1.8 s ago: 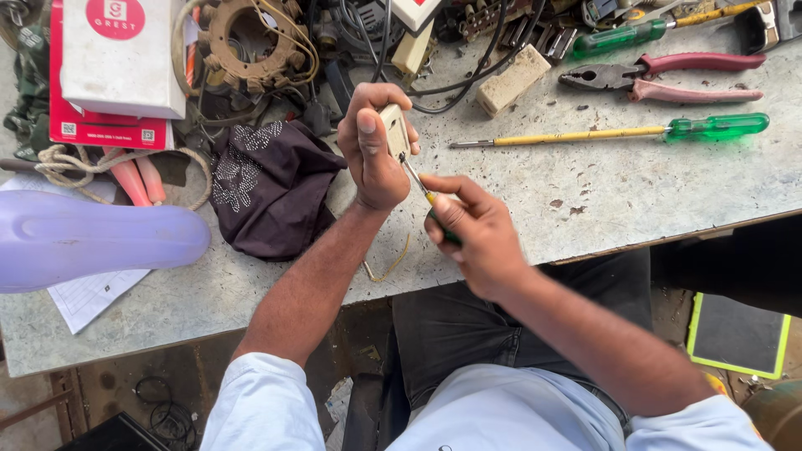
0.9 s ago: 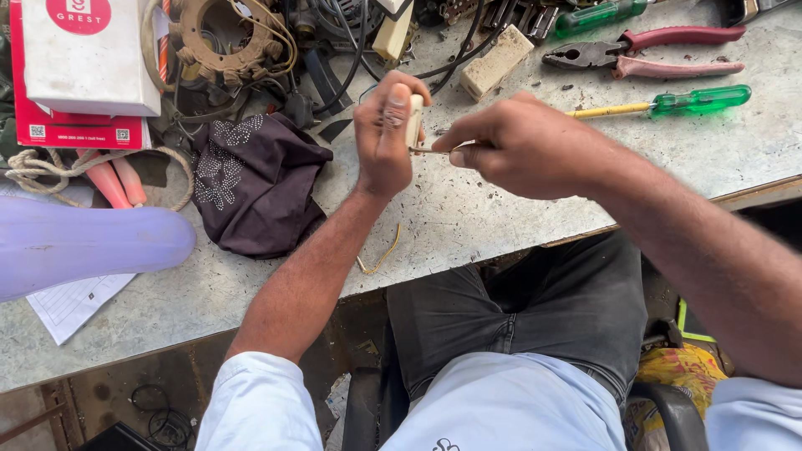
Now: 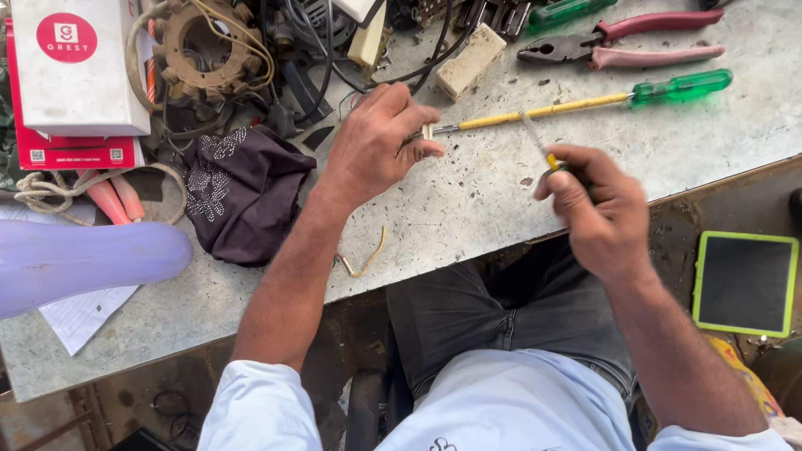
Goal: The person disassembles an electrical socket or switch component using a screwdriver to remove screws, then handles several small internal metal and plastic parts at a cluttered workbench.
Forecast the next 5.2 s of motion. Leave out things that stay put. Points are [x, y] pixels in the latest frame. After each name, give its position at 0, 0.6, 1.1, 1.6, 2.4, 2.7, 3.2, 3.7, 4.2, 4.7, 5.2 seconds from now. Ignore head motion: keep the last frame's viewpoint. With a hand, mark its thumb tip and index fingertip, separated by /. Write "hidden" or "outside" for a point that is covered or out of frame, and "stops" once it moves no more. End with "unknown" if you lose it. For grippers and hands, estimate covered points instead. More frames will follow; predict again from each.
cream ceramic fuse carrier with two holes: [424, 129] [393, 137] [392, 144] [398, 150] [425, 160] [449, 162] [444, 163] [446, 163] [445, 167] [444, 170] [436, 170]
short green-handled screwdriver: [555, 165] [468, 204] [452, 198] [452, 172] [486, 156] [523, 196] [516, 206] [512, 200] [507, 197] [509, 191] [503, 202]
left hand: [444, 151]/[431, 118] [369, 92]/[414, 107] [365, 102]/[409, 116] [375, 107]/[417, 122] [424, 129]/[437, 149] [443, 151]/[441, 139] [445, 188]/[456, 146] [460, 195]/[458, 150] [467, 200]/[460, 158] [462, 201]/[458, 167] [454, 202]/[457, 169]
right hand: [555, 180]/[549, 157] [465, 219]/[464, 197] [448, 215]/[439, 191] [446, 193]/[440, 167] [487, 170]/[472, 162] [502, 207]/[500, 192] [502, 217]/[496, 199] [501, 214]/[493, 193] [523, 207]/[499, 189] [533, 216]/[495, 181] [520, 220]/[495, 192]

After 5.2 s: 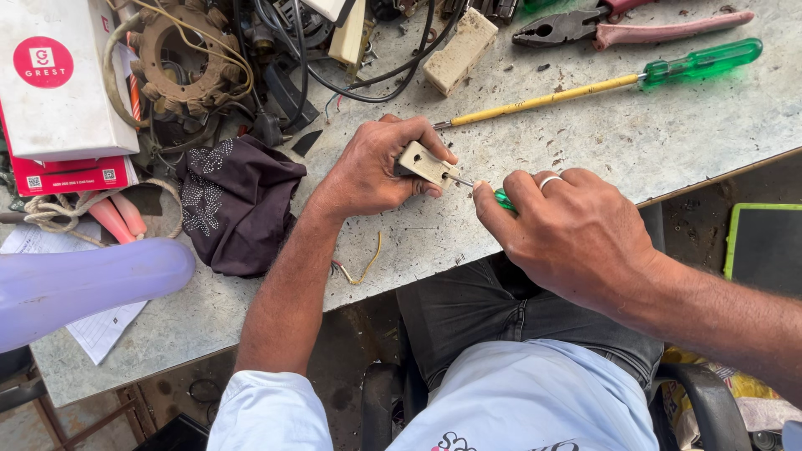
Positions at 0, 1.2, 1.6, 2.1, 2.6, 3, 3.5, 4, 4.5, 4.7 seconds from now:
cream ceramic fuse carrier with two holes: [424, 164] [426, 160] [422, 159] [422, 161] [421, 160] [428, 149] [427, 117] [444, 127] [377, 107] [347, 92]
short green-handled screwdriver: [496, 195] [491, 183] [488, 163] [488, 152] [489, 175] [498, 199] [474, 176] [448, 220] stops
left hand: [446, 197]/[445, 162] [451, 195]/[445, 158] [448, 191]/[441, 155] [447, 192]/[439, 156] [447, 191]/[439, 156] [446, 171]/[438, 134] [403, 153]/[427, 85] [420, 144]/[450, 118] [347, 97]/[376, 93] [320, 75]/[356, 78]
right hand: [516, 214]/[486, 185] [513, 202]/[483, 170] [515, 185]/[489, 169] [508, 182]/[491, 169] [491, 186]/[487, 178] [508, 187]/[501, 167] [531, 164]/[522, 135] [479, 174]/[481, 126] [491, 69]/[471, 43] [483, 55]/[430, 36]

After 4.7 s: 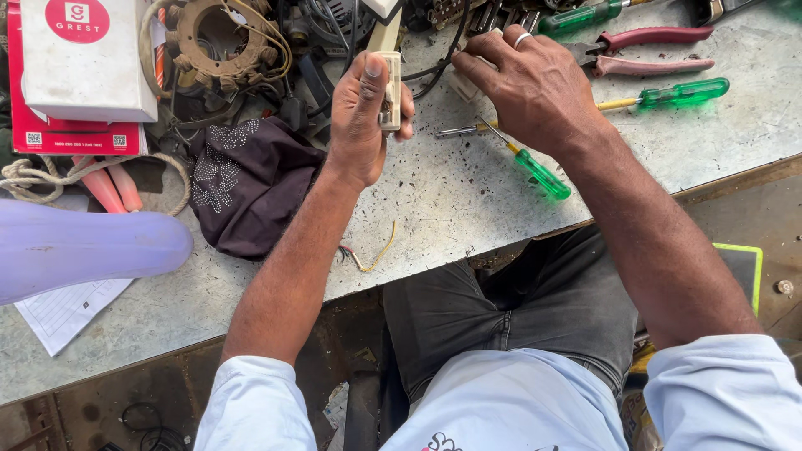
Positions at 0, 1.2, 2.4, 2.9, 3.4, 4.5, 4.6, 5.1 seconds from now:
cream ceramic fuse carrier with two holes: [387, 91] [462, 144] [479, 138] [482, 143] [484, 140] [493, 130] [498, 126] [500, 131]
cream ceramic fuse base block: [472, 75] [495, 161] [528, 144] [526, 146] [514, 144] [510, 147] [516, 143] [517, 149]
left hand: [371, 70]/[392, 82] [482, 194]/[482, 117] [467, 159]/[483, 112] [471, 167]/[485, 119] [477, 166]/[487, 120] [512, 193]/[497, 113] [513, 194]/[500, 125] [516, 194]/[498, 141]
right hand: [501, 79]/[459, 57] [492, 201]/[514, 112] [503, 184]/[553, 115] [497, 187]/[549, 114] [494, 183]/[531, 115] [526, 146]/[537, 85] [537, 134]/[544, 82] [539, 145]/[538, 82]

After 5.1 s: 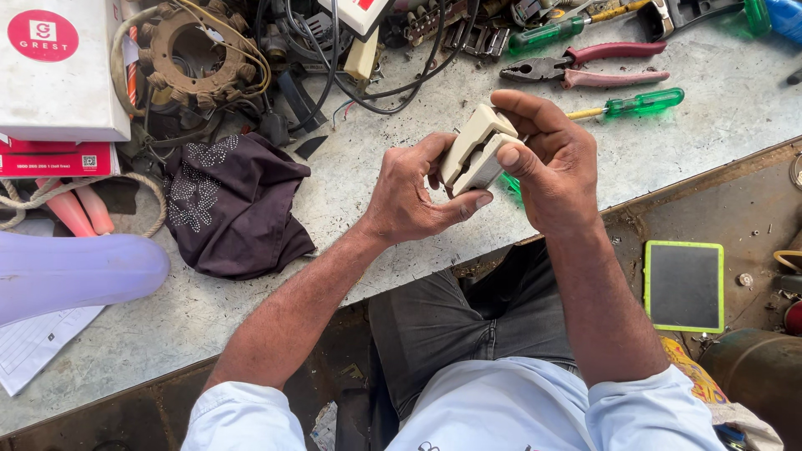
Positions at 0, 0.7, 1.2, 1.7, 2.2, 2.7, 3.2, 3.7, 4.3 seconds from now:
cream ceramic fuse carrier with two holes: [471, 143] [471, 139] [470, 131] [501, 176] [486, 171] [507, 131] [544, 143] [564, 166] [565, 159]
cream ceramic fuse base block: [487, 159] [490, 153] [488, 145] [490, 161] [474, 156] [518, 136] [550, 147] [559, 144] [571, 145]
left hand: [489, 201]/[469, 153] [487, 200]/[472, 152] [484, 201]/[471, 142] [507, 219]/[481, 152] [498, 201]/[464, 145] [493, 177]/[457, 119] [496, 193]/[464, 130] [473, 175]/[447, 107] [462, 170]/[442, 113]
right hand: [508, 154]/[503, 98] [498, 150]/[502, 97] [519, 127]/[506, 79] [574, 103]/[502, 128] [552, 103]/[486, 113] [516, 168]/[517, 64] [557, 171]/[538, 67] [553, 168]/[618, 135] [553, 176]/[621, 143]

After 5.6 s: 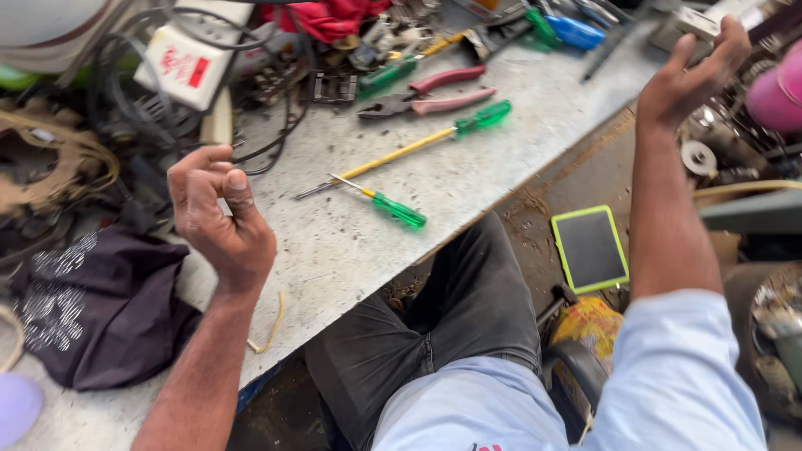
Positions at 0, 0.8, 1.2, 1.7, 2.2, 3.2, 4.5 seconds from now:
short green-handled screwdriver: [382, 203] [331, 214] stops
left hand: [242, 166]/[234, 191] [187, 185]/[197, 200] [198, 183]/[201, 199] [211, 181]/[207, 200] [210, 179]/[209, 199] [222, 186]/[218, 210] [221, 184]/[219, 210]
right hand: [685, 43]/[718, 20] [355, 224]/[357, 209] [405, 174]/[409, 161] [405, 82]/[403, 76] [391, 31]/[392, 33] [374, 56]/[374, 11] [368, 55]/[375, 21]

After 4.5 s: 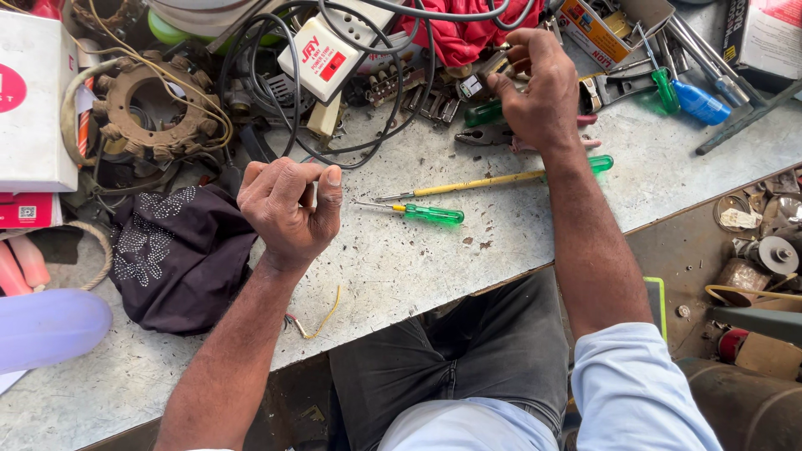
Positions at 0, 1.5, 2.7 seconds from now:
metal switch assembly with cream push buttons: [496, 70] [469, 78] [588, 213]
left hand: [340, 165]/[326, 188] [341, 161]/[325, 184] [361, 158]/[338, 172]
right hand: [490, 73]/[510, 43] [469, 92]/[480, 78] [619, 206]/[616, 168]

